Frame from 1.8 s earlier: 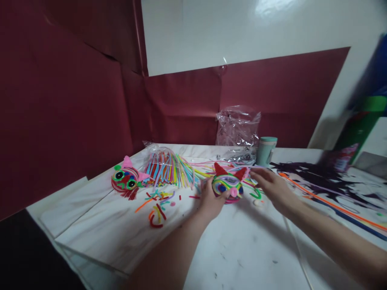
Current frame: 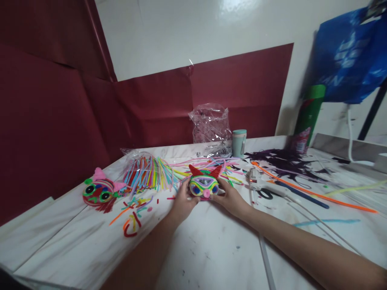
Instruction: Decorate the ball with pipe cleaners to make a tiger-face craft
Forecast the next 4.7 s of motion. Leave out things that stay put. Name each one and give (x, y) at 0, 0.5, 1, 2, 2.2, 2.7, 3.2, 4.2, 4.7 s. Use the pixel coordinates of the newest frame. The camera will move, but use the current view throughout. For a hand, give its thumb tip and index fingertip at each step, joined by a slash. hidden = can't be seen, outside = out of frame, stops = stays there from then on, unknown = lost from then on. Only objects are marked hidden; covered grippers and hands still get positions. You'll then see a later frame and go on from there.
tiger-face ball with red ears: (204, 186) (204, 187) (203, 185) (201, 184) (201, 184) (198, 179) stops
left hand: (201, 198)/(193, 178) (192, 194)/(191, 183) (180, 183)/(181, 179) (174, 185)/(174, 176) (191, 197)/(187, 175) (200, 188)/(192, 180) (200, 185)/(191, 176) (184, 190)/(182, 188) (191, 199)/(191, 201)

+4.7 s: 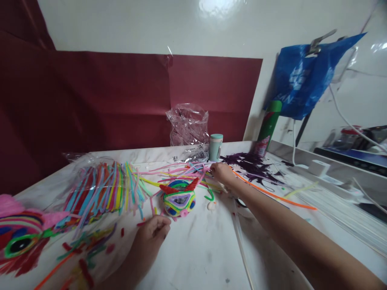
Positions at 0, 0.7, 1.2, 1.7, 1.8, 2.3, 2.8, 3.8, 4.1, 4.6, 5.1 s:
tiger-face ball with red ears: (179, 199) (179, 199) (179, 199) (186, 201) (180, 197) (182, 198) (183, 199) (182, 196) (194, 197) (199, 204) (199, 204)
pink pipe cleaner: (203, 175) hidden hidden (218, 163) (221, 195) (209, 217) (209, 228) (219, 224) (230, 232) (252, 258) outside
left hand: (170, 225)/(170, 225) (172, 228)/(172, 229) (169, 224)/(167, 217) (189, 198)/(179, 184) (183, 189)/(175, 184) (178, 190)/(173, 186) (185, 194)/(177, 188) (182, 197)/(170, 184) (192, 205)/(196, 201) (197, 225)/(200, 223) (185, 264)/(174, 282)
right hand: (209, 173)/(209, 172) (198, 185)/(196, 187) unknown

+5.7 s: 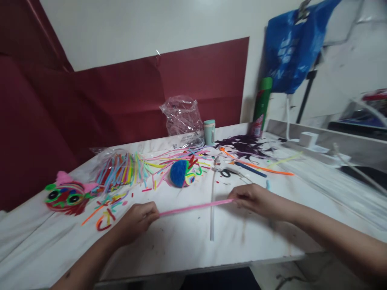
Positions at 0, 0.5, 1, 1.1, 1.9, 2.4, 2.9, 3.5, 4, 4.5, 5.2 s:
tiger-face ball with red ears: (181, 173) (181, 173) (169, 174) (168, 174) (170, 172) (171, 172) (174, 170) stops
pink pipe cleaner: (195, 208) (196, 214) (192, 215) (186, 218) (162, 201) (158, 195) (162, 188) (187, 159) hidden hidden hidden
left hand: (160, 213)/(153, 224) (174, 192)/(173, 181) (171, 179)/(165, 168) (167, 181)/(163, 169) (172, 180)/(167, 169) (158, 173)/(156, 170) (146, 169)/(144, 165) (157, 173)/(153, 167) (156, 172)/(153, 169) (158, 174)/(155, 169) (160, 180)/(161, 176)
right hand: (231, 204)/(234, 209) (230, 211)/(238, 217) (229, 212)/(234, 219) (226, 211)/(230, 218) (181, 187)/(182, 189) (182, 185)/(183, 186) (193, 166)/(194, 167) (203, 165)/(198, 157) (196, 175)/(192, 171) (196, 177)/(196, 175) (198, 178)/(193, 176)

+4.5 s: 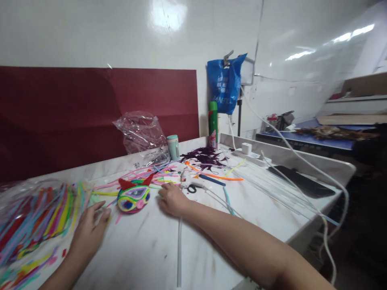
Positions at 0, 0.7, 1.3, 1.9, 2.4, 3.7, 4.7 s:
tiger-face ball with red ears: (134, 198) (134, 198) (136, 201) (130, 212) stops
left hand: (112, 209)/(108, 203) (115, 217)/(117, 210) (134, 219)/(124, 196) (118, 209)/(122, 205) (121, 209)/(119, 203) (122, 211)/(121, 205) (126, 214)/(121, 205)
right hand: (163, 201)/(162, 199) (165, 202)/(160, 201) (151, 208)/(147, 193) (151, 211)/(144, 207) (151, 217)/(143, 211) (152, 216)/(145, 209) (152, 216)/(146, 208)

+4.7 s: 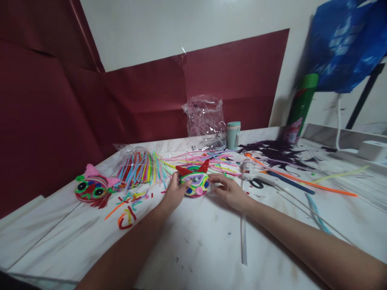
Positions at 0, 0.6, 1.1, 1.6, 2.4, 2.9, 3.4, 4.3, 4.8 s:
left hand: (192, 181)/(187, 173) (192, 180)/(187, 173) (193, 181)/(187, 173) (200, 191)/(188, 173) (204, 191)/(190, 174) (203, 190)/(190, 173) (200, 191)/(187, 173) (194, 183)/(183, 179) (195, 185)/(184, 179)
right hand: (213, 190)/(207, 182) (214, 191)/(207, 182) (213, 190)/(208, 182) (213, 190)/(207, 181) (213, 191)/(206, 180) (212, 191)/(206, 178) (211, 192)/(205, 179) (313, 124)/(315, 130) (291, 129)/(296, 132)

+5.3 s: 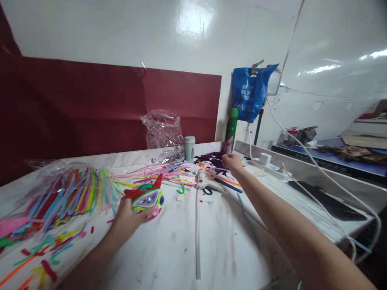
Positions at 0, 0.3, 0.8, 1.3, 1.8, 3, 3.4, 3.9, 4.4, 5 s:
long orange pipe cleaner: (227, 181) (208, 168) (204, 172) (182, 175) (190, 205) (196, 202) (194, 205) (193, 209) stops
left hand: (153, 205)/(141, 198) (152, 205)/(139, 201) (152, 206)/(141, 200) (154, 207)/(140, 202) (154, 209)/(141, 202) (144, 199)/(139, 194) (146, 200)/(139, 192) unknown
right hand: (221, 152)/(221, 152) (207, 167)/(209, 165) (205, 170)/(207, 166) (182, 176)/(182, 180) (157, 205)/(157, 211) (154, 196)/(159, 198) (156, 197)/(158, 202) (157, 203)/(160, 208) stops

